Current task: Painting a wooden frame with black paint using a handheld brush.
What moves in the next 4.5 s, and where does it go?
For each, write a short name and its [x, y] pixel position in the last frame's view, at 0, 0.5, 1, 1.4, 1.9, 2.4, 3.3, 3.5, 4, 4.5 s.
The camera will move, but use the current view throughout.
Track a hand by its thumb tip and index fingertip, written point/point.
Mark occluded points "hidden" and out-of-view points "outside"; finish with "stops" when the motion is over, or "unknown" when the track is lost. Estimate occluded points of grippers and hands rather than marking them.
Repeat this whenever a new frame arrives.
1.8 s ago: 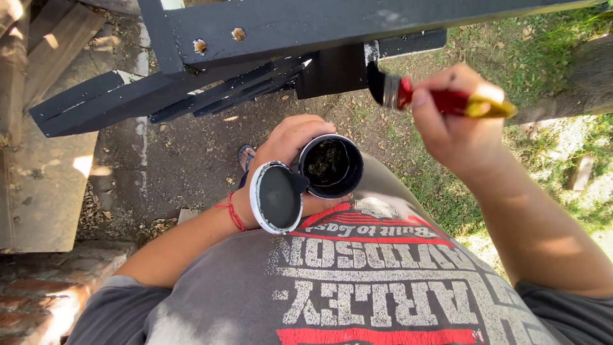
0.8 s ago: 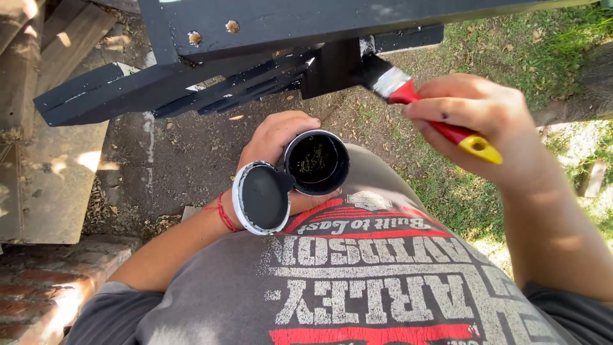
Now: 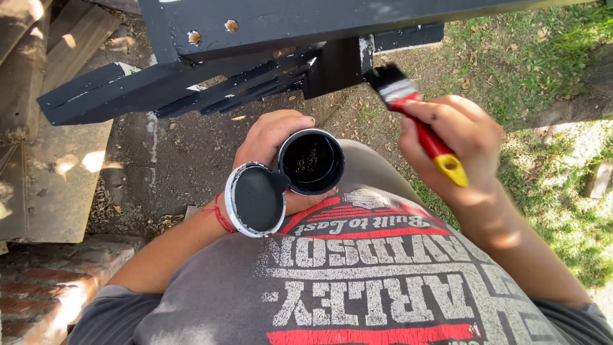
red and yellow paintbrush: [418, 122] [422, 110] [416, 92] [463, 89] [449, 106] [446, 105] [406, 111] [471, 114] [448, 236] [446, 199]
small paint can with flip lid: [309, 163] [307, 162] [308, 161] [309, 161] [307, 160] [307, 160] [295, 138] [276, 128] [249, 109] [289, 143]
left hand: [330, 190]/[309, 127] [327, 191]/[307, 124] [329, 191]/[308, 124] [331, 186]/[309, 121] [328, 187]/[307, 122] [331, 185]/[308, 121] [322, 172]/[302, 96] [302, 165]/[287, 90] [260, 138]/[250, 39] [306, 179]/[306, 102]
right hand: [407, 119]/[405, 112] [418, 99]/[404, 100] [418, 95]/[422, 93] [468, 91]/[464, 88] [440, 102]/[436, 105] [441, 85]/[434, 105] [396, 113]/[395, 100] [462, 113]/[477, 104] outside/[474, 277] [505, 238]/[472, 267]

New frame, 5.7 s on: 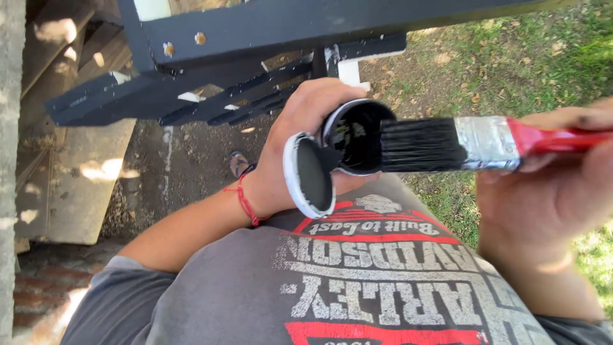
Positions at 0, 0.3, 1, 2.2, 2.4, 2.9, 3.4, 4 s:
red and yellow paintbrush: [527, 141] [462, 121] [349, 118] [403, 68] [374, 93] [423, 119] [389, 106] [415, 101]
small paint can with flip lid: [356, 138] [287, 132] [199, 136] [185, 136] [180, 132] [181, 132] [201, 136] [217, 140]
left hand: [376, 161]/[362, 100] [306, 169]/[291, 94] [216, 170]/[210, 103] [201, 175]/[194, 103] [197, 169]/[189, 100] [205, 170]/[192, 100] [226, 175]/[216, 107] [235, 177]/[229, 108]
right hand: outside/[574, 122] [512, 116]/[481, 121] [345, 119]/[352, 128] [412, 54]/[408, 65] [384, 84]/[388, 96] [439, 118]/[431, 124] [398, 101]/[395, 113] [419, 87]/[418, 95]

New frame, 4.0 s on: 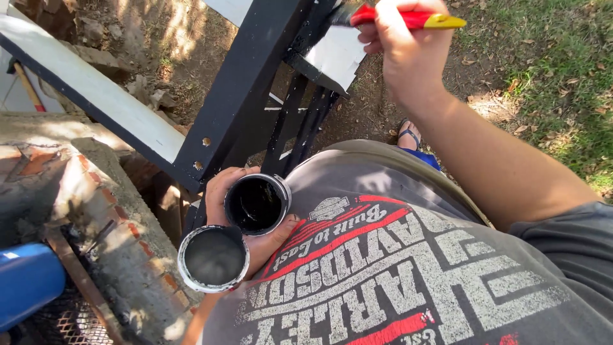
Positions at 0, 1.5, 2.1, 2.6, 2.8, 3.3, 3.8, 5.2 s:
red and yellow paintbrush: [391, 18] [414, 62] [389, 11] [398, 44] [373, 72] [385, 16] [408, 27] outside
small paint can with flip lid: [257, 204] [258, 187] [277, 173] [279, 170] [278, 172] [283, 170] [279, 173] [356, 116]
left hand: [294, 218]/[245, 176] [292, 203]/[245, 158] [313, 188]/[264, 143] [314, 183]/[269, 138] [309, 188]/[266, 142] [315, 190]/[271, 138] [313, 191]/[266, 141] [393, 119]/[337, 88]
right hand: [381, 5]/[388, 10] [408, 65]/[396, 72] [375, 8]/[354, 19] [406, 57]/[398, 42] [372, 80]/[359, 65] [385, 19]/[372, 11] [414, 32]/[416, 21] outside

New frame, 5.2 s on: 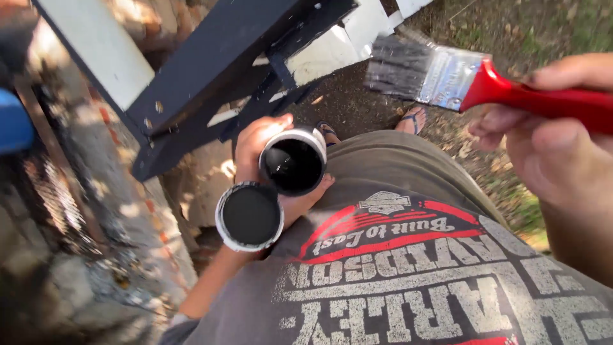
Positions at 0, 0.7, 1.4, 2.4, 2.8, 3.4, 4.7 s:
red and yellow paintbrush: [508, 91] [379, 214] [426, 122] [374, 95] [386, 93] [406, 68] [410, 74]
small paint can with flip lid: [292, 163] [310, 176] [295, 159] [192, 191] [191, 189] [191, 186] [189, 182]
left hand: [330, 175]/[282, 130] [326, 186]/[287, 143] [326, 184]/[272, 125] [220, 213]/[187, 167] [219, 212]/[189, 165] [218, 209]/[190, 163] [217, 205]/[186, 156]
right hand: [561, 131]/[539, 77] [364, 258]/[361, 186] [511, 80]/[440, 102] [381, 101]/[385, 99] [396, 93]/[392, 98] [415, 65]/[413, 74] [419, 70]/[415, 75]

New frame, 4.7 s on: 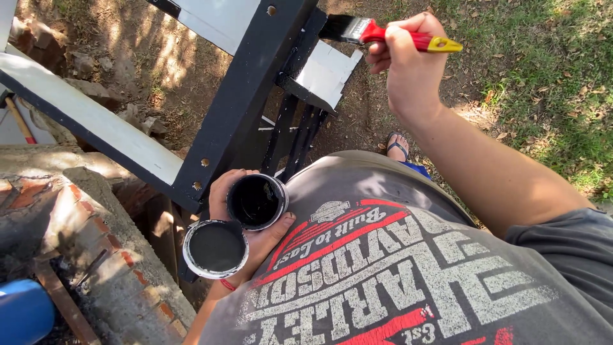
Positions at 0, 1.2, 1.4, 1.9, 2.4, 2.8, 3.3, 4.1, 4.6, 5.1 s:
red and yellow paintbrush: [388, 35] [418, 8] [401, 51] [389, 56] [367, 64] [362, 71] [376, 81] [387, 71] [356, 70] [355, 80]
small paint can with flip lid: [257, 201] [255, 201] [256, 201] [252, 204] [251, 202] [251, 203] [251, 206] [247, 209] stops
left hand: [289, 215]/[247, 176] [289, 215]/[244, 176] [288, 212]/[243, 177] [287, 216]/[240, 179] [286, 215]/[238, 178] [286, 217]/[240, 179] [285, 218]/[237, 180] [283, 219]/[233, 184] stops
right hand: [393, 30]/[392, 32] outside/[412, 6] [403, 44]/[406, 47] [393, 49]/[394, 57] [364, 53]/[372, 62] [356, 59]/[363, 73] [380, 76]/[378, 79] [387, 92]/[384, 82] [350, 73]/[338, 71] [347, 87]/[338, 81]

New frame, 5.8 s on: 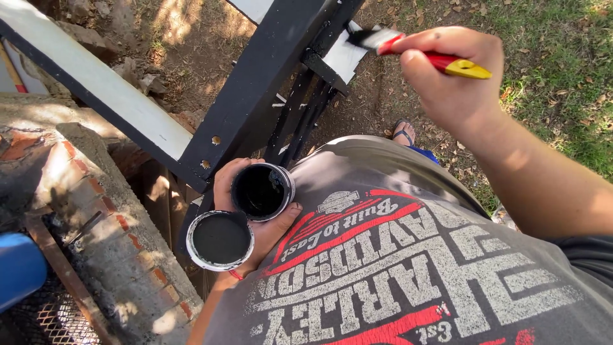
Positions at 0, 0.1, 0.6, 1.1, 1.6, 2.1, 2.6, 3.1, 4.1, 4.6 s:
red and yellow paintbrush: [417, 53] [395, 62] [409, 33] [461, 10] [404, 29] [426, 7] [402, 24] [389, 59] [359, 77] [365, 58]
small paint can with flip lid: [262, 192] [264, 192] [264, 192] [260, 192] [259, 190] [253, 196] [255, 199] [252, 201] [250, 206] [249, 210]
left hand: [295, 205]/[250, 165] [297, 206]/[251, 165] [298, 206]/[251, 165] [295, 206]/[247, 165] [294, 202]/[249, 165] [288, 210]/[243, 172] [290, 213]/[244, 174] [289, 213]/[244, 177] [285, 217]/[240, 180] [285, 223]/[239, 185]
right hand: [410, 52]/[387, 50] [392, 65]/[375, 62] [406, 34]/[395, 27] [460, 17]/outside [402, 32]/[386, 27] [419, 7]/outside [402, 29]/[389, 19] [384, 59]/[379, 55] [350, 74]/[343, 78] [357, 63]/[349, 58]

